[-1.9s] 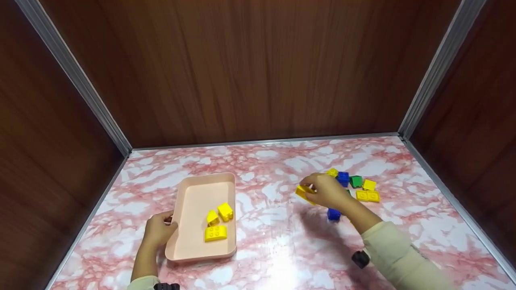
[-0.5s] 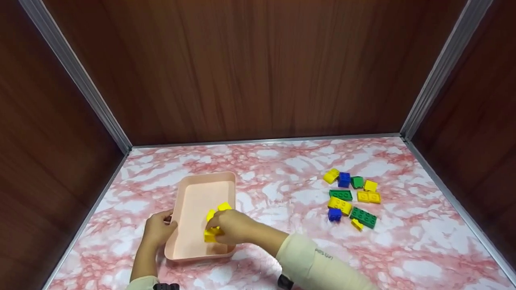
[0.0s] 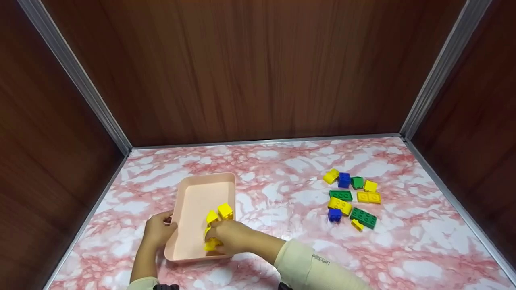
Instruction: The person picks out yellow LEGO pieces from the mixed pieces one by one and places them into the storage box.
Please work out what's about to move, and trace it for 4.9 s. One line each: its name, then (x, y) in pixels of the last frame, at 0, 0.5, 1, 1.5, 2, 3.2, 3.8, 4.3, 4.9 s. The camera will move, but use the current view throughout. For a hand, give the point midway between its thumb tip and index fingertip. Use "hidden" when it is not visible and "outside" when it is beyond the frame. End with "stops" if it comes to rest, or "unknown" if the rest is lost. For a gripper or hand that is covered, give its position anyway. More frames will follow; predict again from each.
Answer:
yellow curved LEGO brick: (339, 205) (339, 205) (339, 205) (339, 205) hidden (336, 204) (335, 202) (328, 195) (310, 195)
right hand: (214, 243) (222, 234) (251, 217) (289, 201) (324, 196) (340, 205) (339, 203) (327, 195) (313, 194)

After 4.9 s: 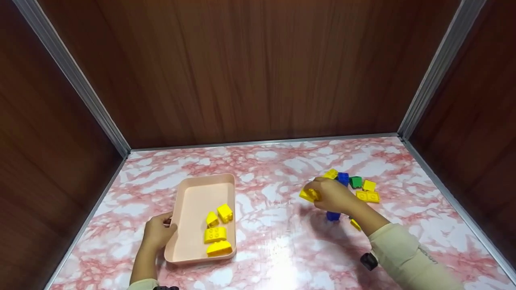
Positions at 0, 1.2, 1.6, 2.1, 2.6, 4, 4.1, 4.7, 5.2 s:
yellow curved LEGO brick: (309, 195) (246, 213) (221, 222) (217, 223) (222, 228) stops
right hand: (312, 195) (251, 212) (228, 221) (221, 222) (230, 215) (304, 180) (309, 179) (329, 173) (329, 175)

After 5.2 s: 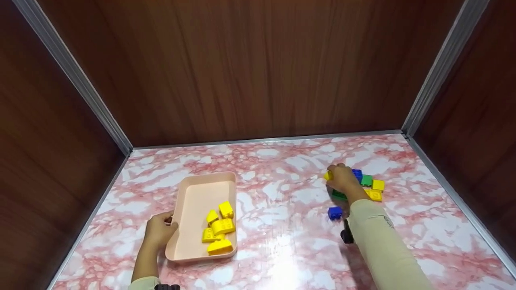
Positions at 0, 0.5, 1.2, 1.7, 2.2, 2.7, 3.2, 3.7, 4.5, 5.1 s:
yellow rounded LEGO brick: (328, 176) (328, 178) (320, 178) (298, 188) (276, 194) (251, 201) (224, 215) (216, 215) (218, 211) (218, 211)
right hand: (331, 174) (332, 175) (320, 176) (300, 186) (278, 192) (253, 200) (227, 212) (221, 212) (236, 203) (296, 198)

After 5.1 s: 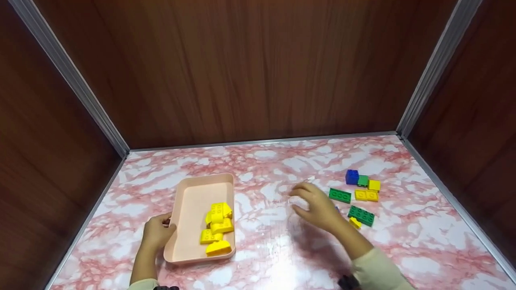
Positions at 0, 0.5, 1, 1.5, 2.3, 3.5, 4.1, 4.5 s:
small thin yellow LEGO piece: (356, 222) (356, 222) (356, 222) (355, 222) (349, 224) (297, 212) (249, 211) (229, 211)
right hand: (294, 198) (339, 210) (354, 219) (357, 220) (350, 220) (300, 211) (252, 209) (231, 209)

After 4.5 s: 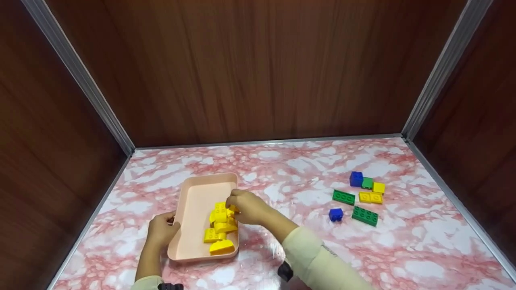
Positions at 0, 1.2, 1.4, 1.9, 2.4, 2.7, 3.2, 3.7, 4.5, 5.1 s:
right hand: (235, 209) (233, 210) (239, 207) (277, 194) (322, 190) (343, 191) (371, 192) (375, 197) stops

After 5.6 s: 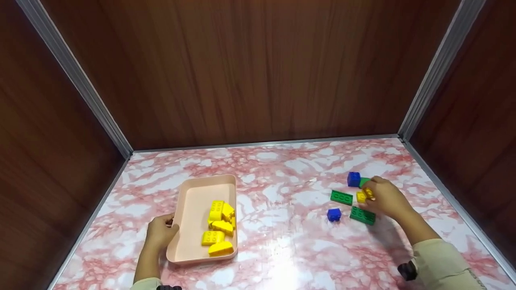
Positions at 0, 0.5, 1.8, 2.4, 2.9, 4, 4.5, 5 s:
small square yellow LEGO piece: (369, 194) (342, 193) (247, 212) (219, 223) stops
right hand: (365, 195) (343, 193) (250, 213) (224, 218) (225, 220) (268, 218) (308, 204) (348, 196)

